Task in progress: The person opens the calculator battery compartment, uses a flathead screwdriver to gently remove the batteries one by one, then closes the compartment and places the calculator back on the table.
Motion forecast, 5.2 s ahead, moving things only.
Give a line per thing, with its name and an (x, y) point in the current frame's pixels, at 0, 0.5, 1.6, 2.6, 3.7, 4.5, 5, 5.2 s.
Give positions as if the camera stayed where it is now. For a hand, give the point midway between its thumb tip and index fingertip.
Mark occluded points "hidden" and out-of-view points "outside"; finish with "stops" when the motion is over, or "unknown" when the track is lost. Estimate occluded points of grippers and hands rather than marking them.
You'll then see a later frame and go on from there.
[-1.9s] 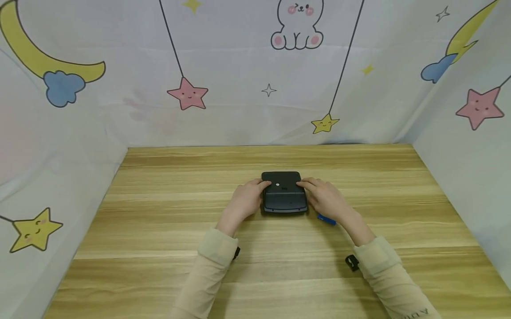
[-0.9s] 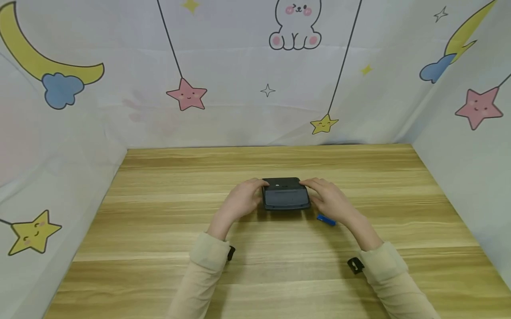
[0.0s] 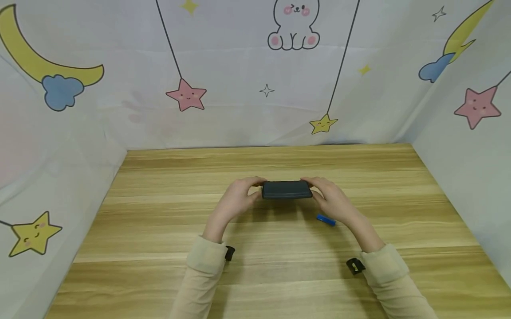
left hand: (260, 187) (261, 185) (258, 177) (253, 178) (253, 186) (255, 190) stops

